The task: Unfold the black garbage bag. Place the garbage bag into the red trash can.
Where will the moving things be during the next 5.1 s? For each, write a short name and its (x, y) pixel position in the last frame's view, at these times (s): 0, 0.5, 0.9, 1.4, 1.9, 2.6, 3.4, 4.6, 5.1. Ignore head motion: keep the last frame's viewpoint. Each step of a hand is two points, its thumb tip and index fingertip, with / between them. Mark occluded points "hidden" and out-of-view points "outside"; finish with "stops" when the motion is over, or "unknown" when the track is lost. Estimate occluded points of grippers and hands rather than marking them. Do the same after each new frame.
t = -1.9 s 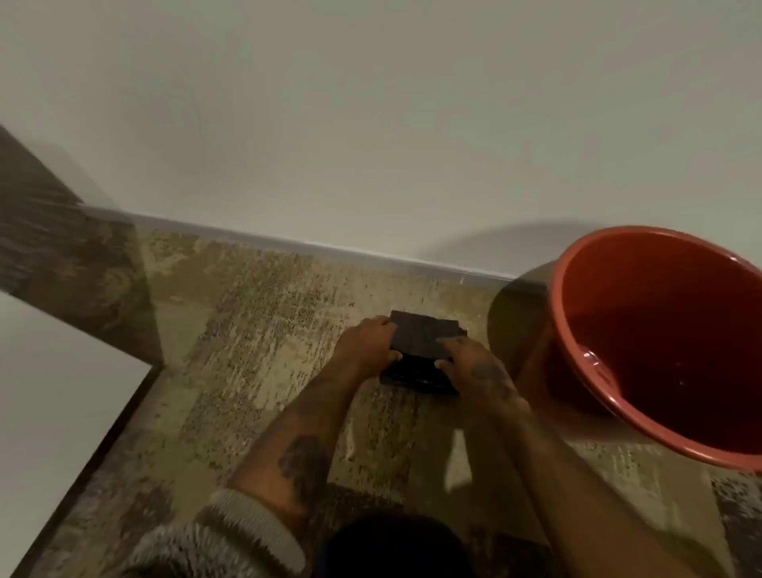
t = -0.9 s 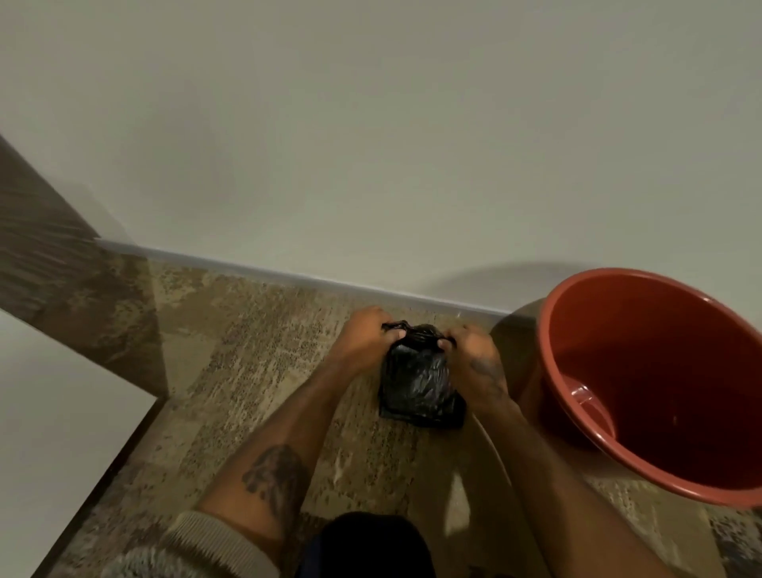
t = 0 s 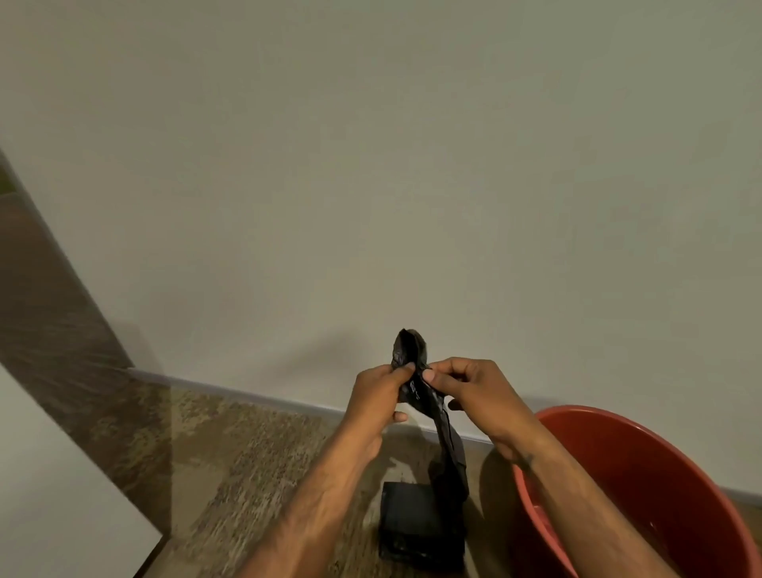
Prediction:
black garbage bag: (429, 405) (419, 441) (415, 436) (424, 402) (408, 427) (417, 423) (446, 277) (540, 340) (723, 405)
left hand: (413, 363)/(422, 374) (386, 457)/(376, 437) (432, 370)/(416, 388) (398, 367)/(409, 375) (399, 361)/(405, 371) (414, 374)/(398, 382) (281, 261)/(298, 240) (448, 281)/(442, 240) (595, 329)/(608, 252)
right hand: (426, 371)/(418, 375) (457, 339)/(453, 342) (413, 319)/(408, 325) (419, 356)/(436, 314) (429, 374)/(428, 401) (424, 380)/(421, 390) (552, 252)/(568, 200) (752, 268)/(715, 206) outside

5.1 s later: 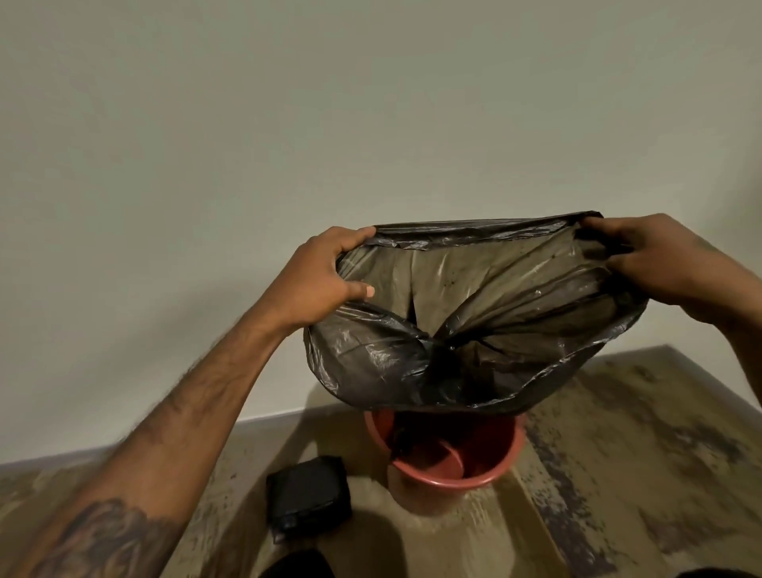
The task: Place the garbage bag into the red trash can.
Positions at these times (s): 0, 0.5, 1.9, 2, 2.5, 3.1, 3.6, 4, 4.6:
black garbage bag: (458, 324) (479, 382) (441, 392) (442, 396) (443, 405) (442, 413) (444, 418) (446, 428) (440, 419)
left hand: (373, 292)/(374, 227) (402, 365)/(407, 306) (385, 349)/(394, 351) (383, 359)/(386, 368) (383, 405)/(376, 404) (387, 473)/(386, 468) (407, 505)/(406, 488) (398, 504)/(404, 482) (375, 468)/(389, 458)
right hand: (618, 258)/(583, 217) (594, 334)/(568, 312) (501, 367)/(490, 364) (502, 373)/(494, 378) (527, 410)/(514, 417) (519, 410)/(519, 426) (532, 458)/(513, 427) (526, 489)/(523, 444) (531, 443)/(511, 440)

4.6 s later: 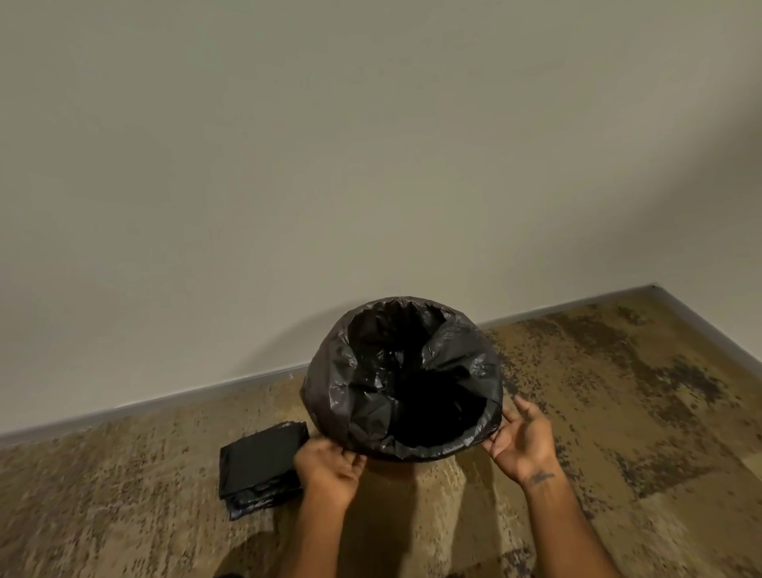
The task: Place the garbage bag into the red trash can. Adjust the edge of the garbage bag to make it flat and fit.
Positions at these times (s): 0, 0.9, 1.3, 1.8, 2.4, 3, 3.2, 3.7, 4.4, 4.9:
black garbage bag: (405, 379) (411, 395) (408, 391) (410, 390) (404, 395) (408, 392) (411, 389) (410, 378) (413, 392) (414, 387)
left hand: (330, 439)/(346, 425) (395, 341)/(394, 332) (387, 435)/(379, 374) (436, 421)/(420, 380) (446, 435)/(416, 393) (370, 422)/(367, 382) (406, 405)/(387, 372) (435, 438)/(420, 400) (375, 309)/(353, 314) (355, 323)/(318, 313)
right hand: (506, 401)/(484, 398) (423, 319)/(423, 315) (453, 412)/(421, 374) (418, 393)/(410, 372) (402, 365)/(391, 369) (449, 422)/(432, 390) (422, 408)/(413, 382) (448, 433)/(431, 403) (430, 301)/(440, 315) (447, 310)/(457, 302)

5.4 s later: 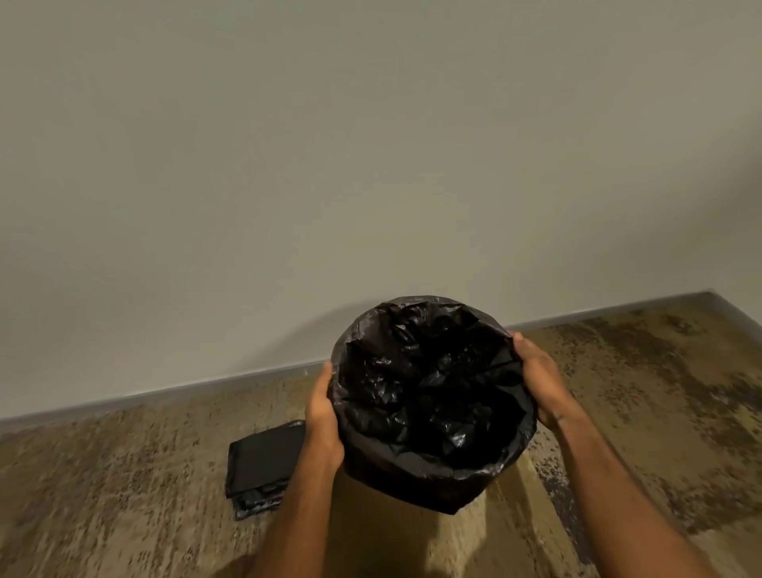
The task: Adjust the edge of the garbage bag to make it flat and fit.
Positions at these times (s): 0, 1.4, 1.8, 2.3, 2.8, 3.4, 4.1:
black garbage bag: (431, 396) (428, 391) (430, 396) (462, 324) outside outside outside
red trash can: (431, 399) (428, 395) (430, 399) (462, 327) outside outside outside
left hand: (338, 363)/(362, 366) (301, 356)/(300, 362) (346, 380)/(339, 393) (355, 297)/(346, 305) outside outside outside
right hand: (513, 334)/(492, 338) (534, 361)/(543, 361) (513, 366)/(511, 387) (580, 289)/(584, 325) outside unknown

